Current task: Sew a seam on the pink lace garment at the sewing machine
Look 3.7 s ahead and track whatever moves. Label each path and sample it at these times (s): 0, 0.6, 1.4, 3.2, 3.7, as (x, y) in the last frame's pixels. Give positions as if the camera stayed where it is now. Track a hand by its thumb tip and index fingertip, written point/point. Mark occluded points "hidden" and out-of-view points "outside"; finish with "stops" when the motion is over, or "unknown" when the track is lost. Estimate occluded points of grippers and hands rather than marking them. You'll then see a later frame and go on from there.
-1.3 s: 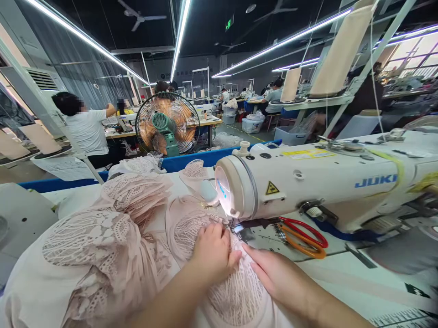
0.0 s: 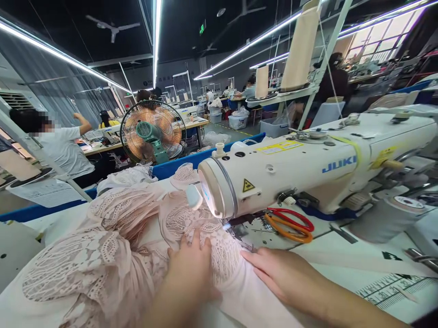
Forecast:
pink lace garment: (218, 257) (211, 256) (214, 252) (189, 228) (184, 226)
left hand: (217, 305)/(208, 237) (196, 259)/(197, 220) (204, 239)/(204, 221) (229, 261)/(231, 241) (221, 248)/(224, 232)
right hand: (255, 266)/(246, 265) (253, 265)/(233, 240) (255, 270)/(241, 260) unknown

